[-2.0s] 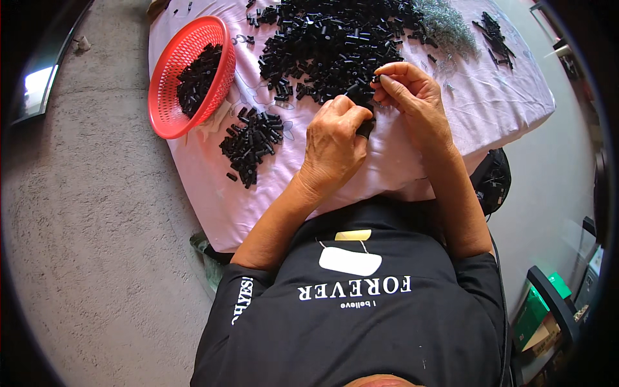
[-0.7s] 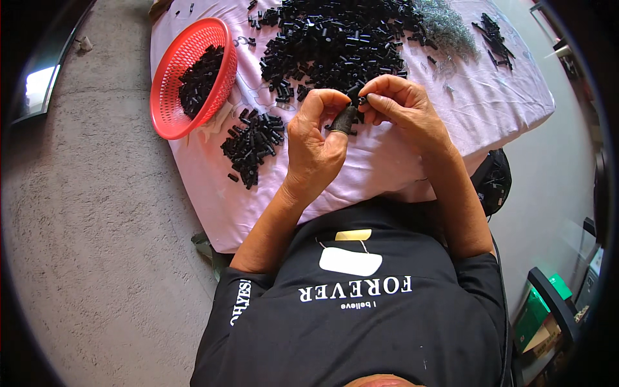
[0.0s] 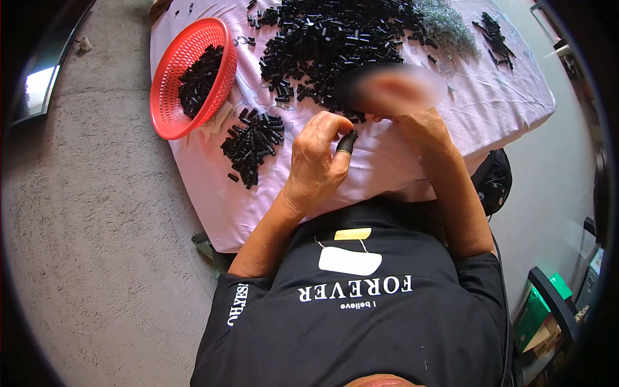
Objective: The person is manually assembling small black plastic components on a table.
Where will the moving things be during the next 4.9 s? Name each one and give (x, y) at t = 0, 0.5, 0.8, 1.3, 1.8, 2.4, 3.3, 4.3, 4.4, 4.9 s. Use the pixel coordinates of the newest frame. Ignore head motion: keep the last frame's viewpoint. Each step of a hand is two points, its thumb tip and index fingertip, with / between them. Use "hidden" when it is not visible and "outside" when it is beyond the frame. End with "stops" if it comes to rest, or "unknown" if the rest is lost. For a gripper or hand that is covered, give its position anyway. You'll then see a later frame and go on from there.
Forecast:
small black plastic clip piece: (383, 82) (396, 70) (404, 64) (412, 58) (432, 59) (410, 64) (393, 70) (392, 73) stops
left hand: (345, 141)/(347, 129) (331, 139)/(339, 124) (354, 140)/(377, 118) (345, 106)/(365, 81) (384, 108)/(399, 77) (388, 116)/(408, 97) (345, 132)/(357, 107) (328, 149)/(334, 133) (327, 147)/(333, 130) (317, 133)/(326, 114)
right hand: (372, 91)/(364, 89) (407, 67)/(398, 61) (413, 66)/(403, 59) (423, 63)/(414, 57) (440, 62)/(433, 57) (418, 62)/(412, 59) (401, 65)/(390, 65) (402, 68)/(391, 71) (400, 68)/(389, 71) (398, 70)/(386, 73)

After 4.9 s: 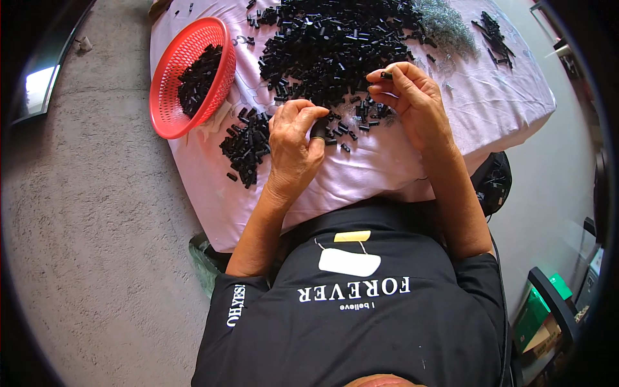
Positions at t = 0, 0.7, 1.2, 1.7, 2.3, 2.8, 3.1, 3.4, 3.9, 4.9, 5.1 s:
small black plastic clip piece: (386, 75) (383, 75) (383, 76) (382, 77) (382, 78) (362, 101) (359, 105) (359, 108) (360, 105) (362, 98) (360, 98)
left hand: (315, 133)/(323, 113) (337, 136)/(344, 122) (335, 135)/(341, 124) (333, 130)/(347, 116) (335, 130)/(348, 114) (343, 118)/(347, 108) (345, 118)/(348, 110) (346, 120)/(349, 111) (349, 123)/(346, 116) (330, 140)/(333, 130) (330, 144)/(336, 133)
right hand: (395, 69)/(384, 72) (394, 69)/(382, 73) (392, 69)/(382, 73) (392, 69)/(380, 74) (392, 70)/(380, 74) (369, 93)/(359, 95) (365, 98)/(357, 101) (363, 103)/(355, 102) (363, 107)/(354, 108) (369, 94)/(360, 92) (368, 95)/(359, 93)

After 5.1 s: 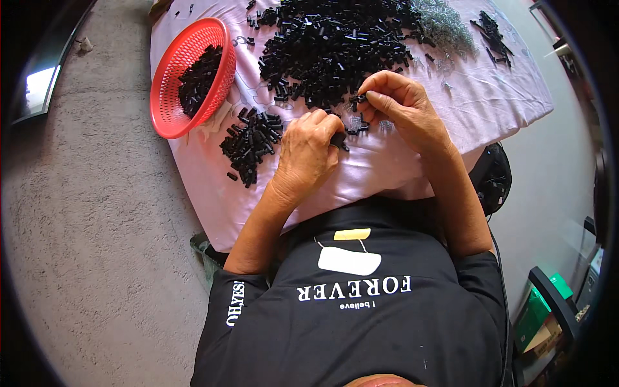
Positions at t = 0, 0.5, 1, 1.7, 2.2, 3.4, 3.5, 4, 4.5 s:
small black plastic clip piece: hidden (351, 133) (357, 121) (357, 120) (351, 112) (355, 112) (355, 112) (358, 116) (354, 111)
left hand: (331, 143)/(337, 132) (332, 144)/(340, 132) (345, 134)/(347, 120) (342, 137)/(349, 116) (339, 127)/(343, 110) (344, 128)/(348, 109) (345, 129)/(349, 110) (347, 133)/(350, 114) (341, 128)/(345, 109)

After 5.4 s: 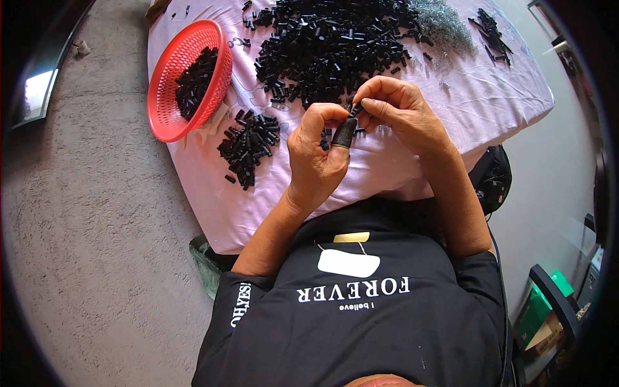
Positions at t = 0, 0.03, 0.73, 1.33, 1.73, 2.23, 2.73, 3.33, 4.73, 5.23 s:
left hand: (341, 130)/(343, 115) (342, 130)/(344, 115) (344, 130)/(345, 117) (349, 131)/(349, 120) (350, 129)/(349, 119) (351, 130)/(349, 120) (346, 131)/(345, 118) (345, 133)/(348, 117) (347, 131)/(348, 114) (354, 131)/(349, 115)

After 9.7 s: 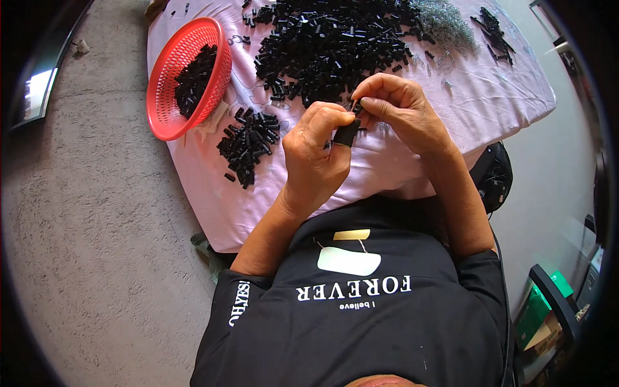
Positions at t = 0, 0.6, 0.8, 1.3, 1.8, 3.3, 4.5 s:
small black plastic clip piece: (357, 107) (359, 106) (359, 107) (357, 108) (357, 111) (359, 118) (279, 122)
small black plastic clip piece: (357, 112) (358, 110) (358, 111) (356, 111) (358, 115) (359, 122) (280, 124)
left hand: (342, 131)/(349, 119) (344, 130)/(351, 120) (343, 130)/(350, 120) (343, 131)/(348, 120) (336, 139)/(352, 126) (344, 135)/(361, 107) (278, 136)/(278, 115)
right hand: (363, 102)/(353, 99) (366, 99)/(356, 95) (367, 100)/(356, 96) (364, 101)/(356, 100) (362, 105)/(356, 105) (362, 111)/(353, 99) (369, 93)/(358, 86)

